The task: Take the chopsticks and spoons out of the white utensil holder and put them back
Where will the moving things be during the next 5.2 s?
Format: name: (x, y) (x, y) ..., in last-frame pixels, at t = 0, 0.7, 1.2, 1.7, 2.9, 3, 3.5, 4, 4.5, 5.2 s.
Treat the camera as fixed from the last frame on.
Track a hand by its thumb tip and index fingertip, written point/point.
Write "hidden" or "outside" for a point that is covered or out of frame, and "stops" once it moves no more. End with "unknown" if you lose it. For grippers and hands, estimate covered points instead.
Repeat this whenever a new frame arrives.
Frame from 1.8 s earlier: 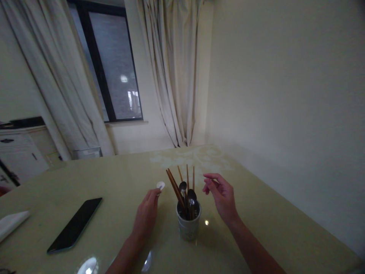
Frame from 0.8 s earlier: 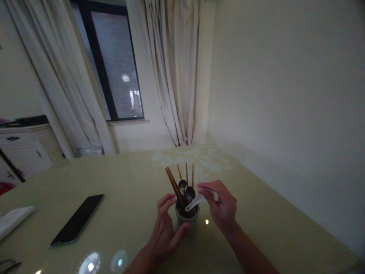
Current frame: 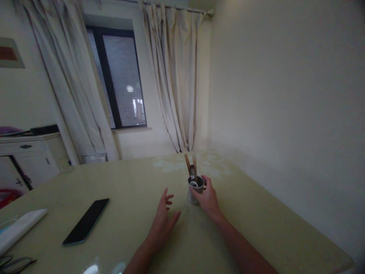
white utensil holder: (196, 191) (219, 181) (221, 182) (221, 182) (205, 186) (191, 195) (168, 234) stops
bunch of wooden chopsticks: (191, 167) (191, 167) (191, 167) (191, 167) (191, 167) (191, 167) (162, 202) (160, 195) (133, 188) (148, 187)
left hand: (177, 210)/(166, 189) (179, 214)/(179, 199) (186, 230)/(197, 222) (187, 231)/(200, 228) (168, 200)/(172, 208) (163, 193)/(166, 190) (156, 177)/(165, 174) (156, 166)/(161, 173) (131, 161)/(131, 157) (152, 191)/(153, 191)
right hand: (192, 187)/(200, 176) (208, 180)/(220, 172) (166, 231)/(168, 217) (171, 231)/(174, 224) (196, 186)/(204, 177) (186, 196)/(192, 181) (172, 257)/(165, 216) (170, 253)/(164, 215) (171, 255)/(165, 216) (171, 256)/(165, 217)

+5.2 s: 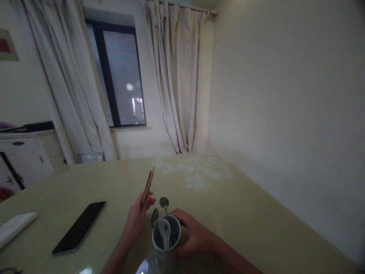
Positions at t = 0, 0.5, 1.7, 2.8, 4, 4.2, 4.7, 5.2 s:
white utensil holder: (167, 243) (167, 243) (174, 233) (181, 240) stops
larger metal spoon: (156, 221) (156, 221) (156, 221) (156, 221) (177, 217) (188, 209) (178, 200) (147, 197)
smaller metal spoon: (165, 207) (165, 207) (179, 199) (183, 201) (154, 200) (154, 201) (159, 200) (159, 200)
bunch of wooden chopsticks: (147, 191) (152, 208) (145, 211) stops
left hand: (151, 195)/(151, 194) (148, 211)/(151, 201) (166, 204)/(172, 201) (169, 211)/(173, 203) (141, 203)/(148, 204) (141, 205)/(149, 206) (161, 204)/(165, 195) (145, 202)/(149, 199)
right hand: (171, 270)/(164, 224) (171, 268)/(163, 223) (182, 230)/(174, 206) (184, 196)/(186, 197) (183, 206)/(183, 209) (200, 188)/(199, 190) (188, 193)/(191, 195) (186, 202)/(189, 202)

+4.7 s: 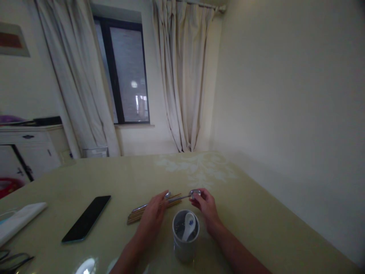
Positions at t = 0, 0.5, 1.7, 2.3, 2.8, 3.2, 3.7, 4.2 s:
white utensil holder: (186, 237) (186, 237) (186, 237) (186, 237) (186, 237) (186, 237) (183, 234) (176, 214)
white ceramic spoon: (189, 227) (189, 227) (195, 200) (182, 205) (145, 190) (149, 195) stops
larger metal spoon: (184, 197) (153, 193) (157, 196) stops
left hand: (164, 201)/(168, 192) (148, 198)/(152, 195) (140, 201)/(149, 194) (173, 210)/(179, 205) (137, 196)/(142, 193) (135, 202)/(146, 196) (157, 206)/(163, 201) (163, 204)/(169, 200)
right hand: (192, 191)/(194, 193) (191, 200)/(193, 200) (203, 187)/(204, 190) (186, 197)/(189, 201) (195, 191)/(192, 198) (196, 194)/(186, 201) (193, 262)/(176, 213) (176, 235)/(177, 202)

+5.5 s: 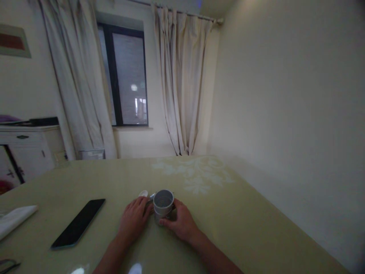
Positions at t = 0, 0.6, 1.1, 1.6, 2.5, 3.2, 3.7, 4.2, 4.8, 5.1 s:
white utensil holder: (164, 207) (163, 207) (163, 206) (162, 206) (163, 209) (179, 224) (178, 235) (172, 238) (172, 240) (177, 241)
wooden chopstick: hidden hidden hidden hidden hidden hidden hidden hidden (164, 214) (178, 206)
left hand: (149, 205)/(150, 200) (143, 206)/(149, 200) (149, 196)/(155, 195) (147, 201)/(149, 192) (148, 206)/(150, 194) (148, 208)/(151, 196) (155, 210)/(155, 212) (156, 214)/(157, 216) (159, 213)/(160, 215) (171, 213)/(172, 214)
right hand: (160, 224)/(165, 201) (160, 222)/(165, 201) (160, 222)/(164, 200) (160, 224)/(164, 198) (159, 224)/(165, 202) (189, 253)/(173, 217) (188, 262)/(172, 222) (181, 271)/(166, 224) (190, 271)/(170, 226) (179, 209)/(176, 207)

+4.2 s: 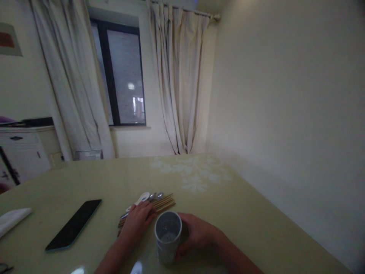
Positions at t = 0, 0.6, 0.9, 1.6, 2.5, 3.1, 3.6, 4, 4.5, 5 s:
wooden chopstick: hidden (161, 214) (175, 205) (199, 188) (179, 211) stops
wooden chopstick: hidden hidden hidden hidden (159, 210) (190, 193) (191, 202) (180, 210) stops
wooden chopstick: hidden hidden hidden hidden hidden (161, 209) (160, 210) (173, 207) (210, 188) (184, 209)
wooden chopstick: hidden hidden hidden hidden hidden hidden hidden (145, 213) (157, 207) (161, 207)
left hand: (154, 213)/(155, 215) (157, 212)/(158, 215) (169, 212)/(169, 213) (172, 214)/(172, 220) (154, 212)/(154, 214) (159, 205)/(162, 204) (155, 210)/(156, 213) (172, 212)/(174, 208) (152, 209)/(154, 210) (160, 207)/(163, 209)
right hand: (178, 270)/(163, 224) (187, 270)/(167, 225) (176, 208)/(174, 206) (209, 180)/(207, 180) (183, 198)/(180, 206) (197, 185)/(194, 187) (196, 189)/(192, 190) (179, 199)/(178, 203) (219, 176)/(219, 174) (188, 193)/(184, 197)

